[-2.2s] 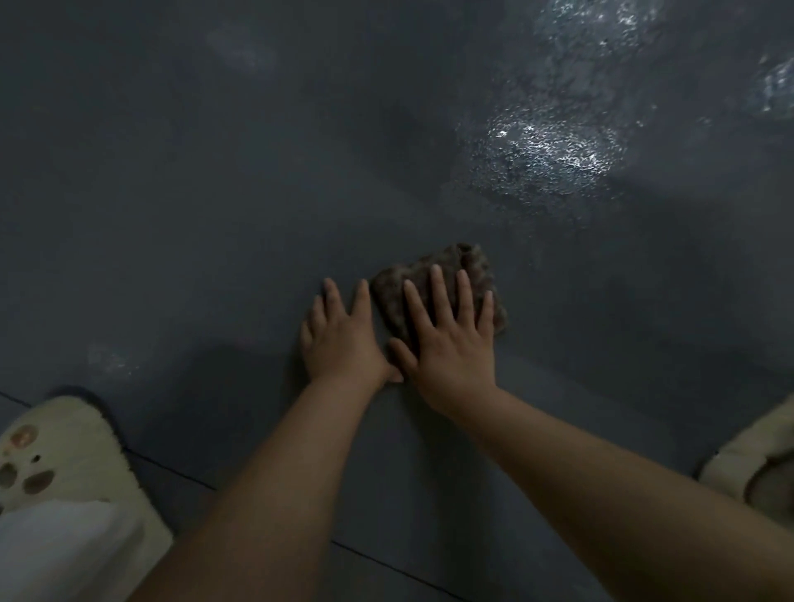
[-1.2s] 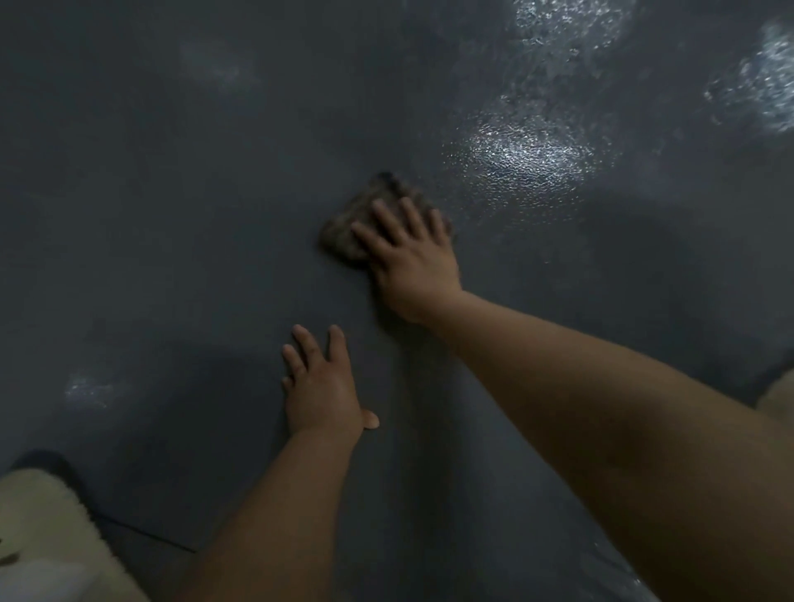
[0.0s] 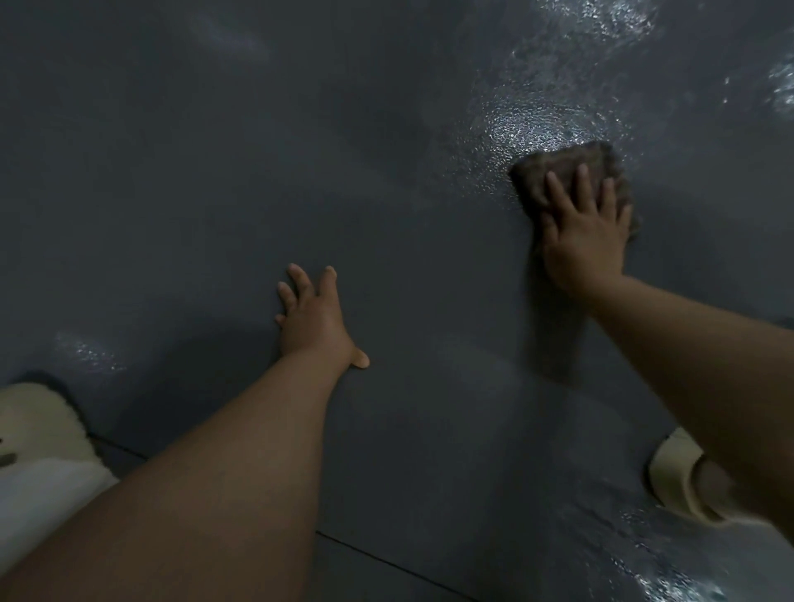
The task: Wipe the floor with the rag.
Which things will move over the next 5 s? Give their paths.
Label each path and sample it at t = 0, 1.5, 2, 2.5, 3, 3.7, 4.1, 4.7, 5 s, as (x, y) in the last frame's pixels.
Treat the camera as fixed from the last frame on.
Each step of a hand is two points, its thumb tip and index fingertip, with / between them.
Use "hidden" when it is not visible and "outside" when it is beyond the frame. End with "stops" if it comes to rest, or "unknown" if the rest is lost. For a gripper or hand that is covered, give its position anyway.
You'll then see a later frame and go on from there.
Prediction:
brown rag: (574, 199) (611, 347) outside (711, 412) (578, 338) (684, 237) (741, 217) (742, 136) outside
left hand: (366, 360)/(322, 263) (562, 419)/(556, 325) outside (793, 433)/(755, 371) (623, 316)/(559, 296) (705, 245)/(725, 200) (789, 231)/(789, 176) (784, 142)/(787, 92) outside
right hand: (544, 213)/(552, 174) (598, 389)/(594, 343) outside outside (787, 367)/(784, 330) outside outside outside outside

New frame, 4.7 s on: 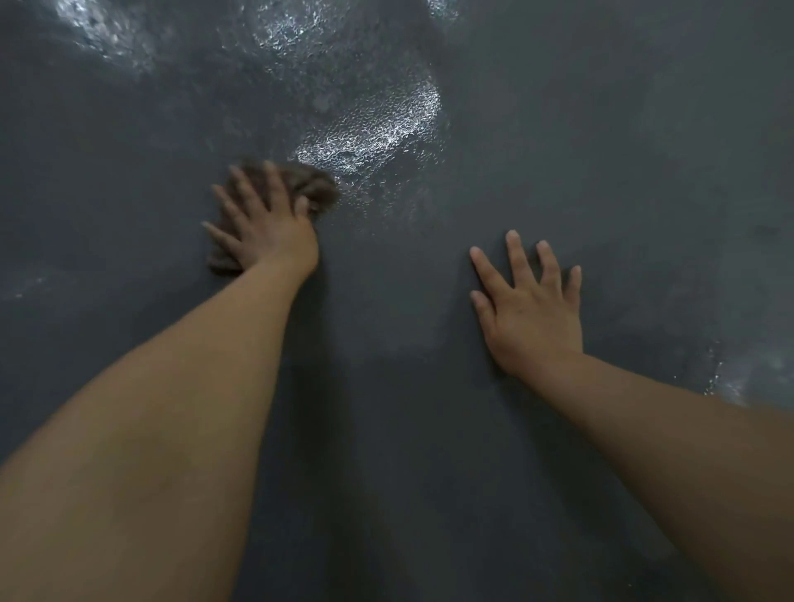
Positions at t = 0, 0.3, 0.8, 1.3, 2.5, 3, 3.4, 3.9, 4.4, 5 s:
brown rag: (270, 217) (360, 188) (463, 228) (440, 139) (586, 357) (601, 217) (649, 195) (743, 353) (513, 481) (532, 289)
left hand: (301, 198)/(266, 161) (404, 179)/(378, 135) (397, 241)/(374, 169) (399, 318)/(341, 216) (451, 351)/(429, 259) (501, 393)/(474, 285) (501, 393)/(475, 285) (489, 413)/(457, 323) (422, 510)/(395, 410) (402, 544)/(327, 442)
right hand: (474, 287)/(476, 241) (494, 278)/(494, 238) (410, 248)/(451, 196) (374, 154)/(406, 98) (525, 358)/(557, 336) (533, 223)/(575, 173) (593, 200)/(625, 156) (682, 334)/(737, 306) (463, 535)/(467, 467) (472, 293)/(497, 246)

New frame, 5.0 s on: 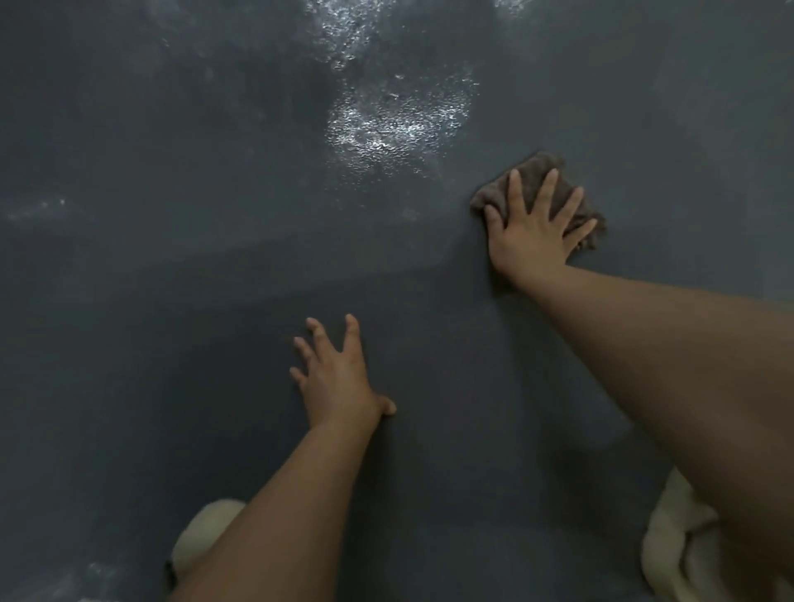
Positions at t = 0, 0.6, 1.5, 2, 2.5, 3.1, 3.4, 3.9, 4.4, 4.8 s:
brown rag: (537, 210) (391, 304) (577, 416) (657, 319) (716, 473) (764, 379) (770, 475) (633, 451) (740, 387) (712, 479)
left hand: (392, 400)/(343, 307) (338, 384)/(303, 311) (475, 413)/(472, 337) (563, 390)/(555, 315) (574, 456)/(569, 339) (574, 455)/(568, 336) (573, 457)/(568, 337) (565, 443)/(567, 337) (566, 449)/(569, 337) (542, 445)/(516, 427)
right hand: (487, 205)/(514, 171) (346, 340)/(343, 292) (527, 433)/(546, 390) (608, 320)/(634, 277) (659, 452)/(685, 436) (713, 376)/(744, 341) (708, 459)/(749, 435) (574, 453)/(592, 414) (703, 401)/(691, 347) (659, 454)/(692, 431)

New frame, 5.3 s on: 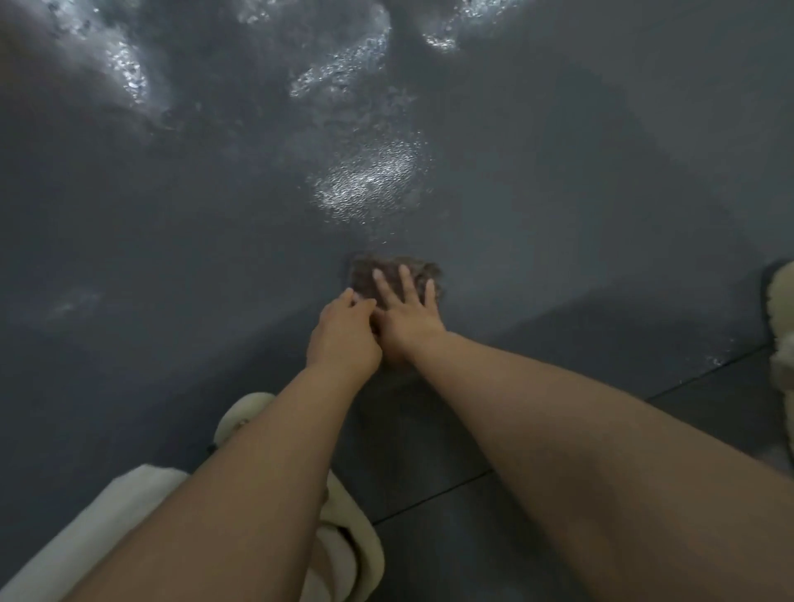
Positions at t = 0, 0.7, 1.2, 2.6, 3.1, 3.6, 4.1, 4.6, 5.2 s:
brown rag: (396, 295) (348, 350) (373, 321) (209, 282) (367, 312) (154, 460) (151, 459) (97, 594) outside
left hand: (367, 331)/(371, 295) (294, 382)/(274, 315) (358, 315)/(339, 260) (237, 260)/(190, 253) (394, 335)/(394, 299) (220, 432)/(172, 421) (182, 429)/(143, 406) (129, 548)/(81, 546) outside
right hand: (363, 330)/(356, 287) (389, 326)/(388, 308) (435, 256)/(411, 256) (398, 219)/(400, 189) (353, 255)/(355, 233) (237, 384)/(239, 358) (154, 430)/(178, 397) (126, 522)/(129, 482) (139, 514)/(139, 478)

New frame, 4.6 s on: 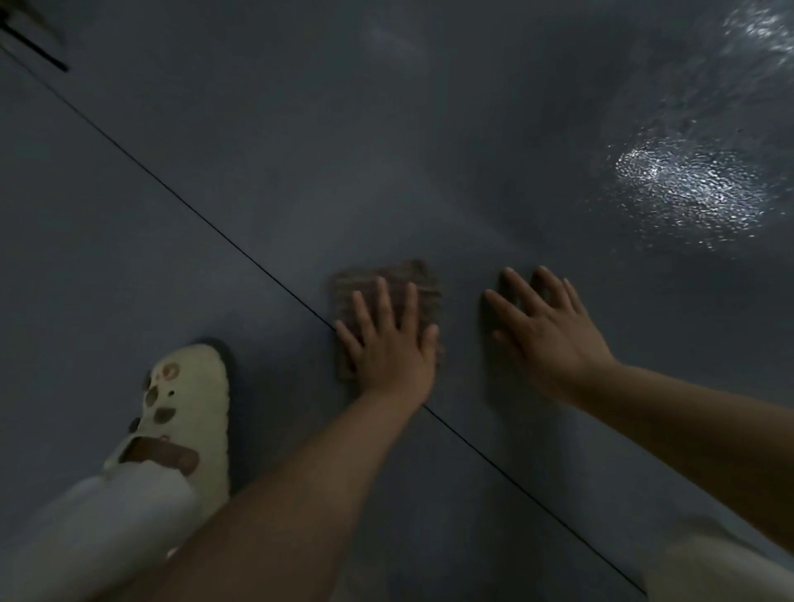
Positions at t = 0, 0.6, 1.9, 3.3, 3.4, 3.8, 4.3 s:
brown rag: (387, 319) (281, 291) (584, 214) (361, 280) (307, 295) (394, 396) (302, 352)
left hand: (430, 319)/(407, 277) (313, 284)/(285, 257) (601, 235)/(629, 194) (389, 295)/(374, 252) (341, 307)/(317, 272) (442, 419)/(423, 367) (339, 359)/(311, 325)
right hand: (495, 328)/(483, 282) (502, 332)/(487, 285) (715, 251)/(719, 228) (561, 389)/(565, 337) (546, 413)/(546, 360) (532, 468)/(530, 415) (565, 499)/(558, 445)

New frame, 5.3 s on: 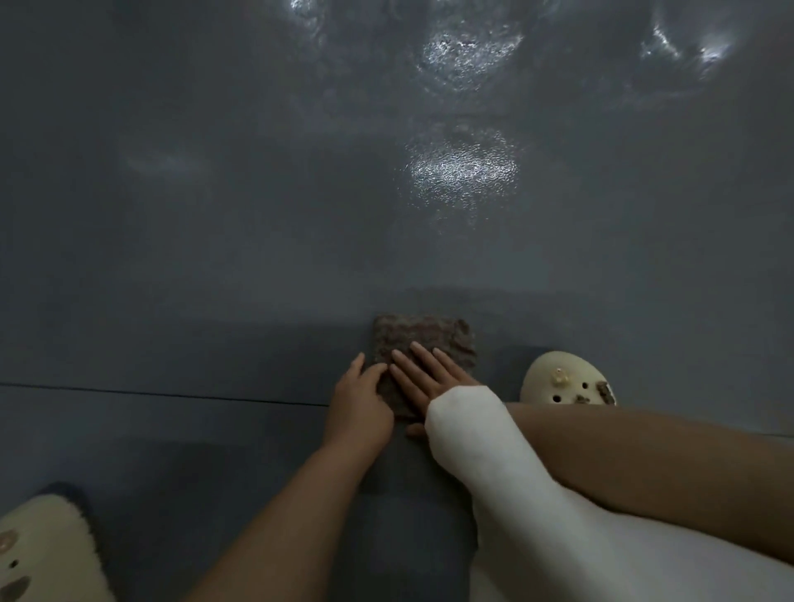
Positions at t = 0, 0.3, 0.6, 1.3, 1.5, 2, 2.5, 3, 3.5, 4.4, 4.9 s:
brown rag: (424, 360) (473, 290) (499, 307) (483, 294) (478, 294) (710, 368) (782, 457) outside (589, 410) (573, 406) (345, 388)
left hand: (373, 388)/(380, 353) (397, 368)/(395, 324) (440, 354)/(429, 297) (443, 385)/(419, 327) (454, 381)/(422, 322) (527, 399)/(518, 343) (602, 422)/(608, 368) (582, 424)/(591, 382) (540, 411)/(534, 356) (569, 414)/(580, 370) (357, 404)/(313, 365)
right hand: (403, 415)/(391, 349) (452, 326)/(453, 279) (527, 329)/(522, 309) (473, 348)/(455, 305) (434, 331)/(428, 283) (667, 378)/(671, 342) (730, 456)/(730, 415) outside (532, 445)/(526, 396) (531, 442)/(549, 386) (399, 419)/(363, 389)

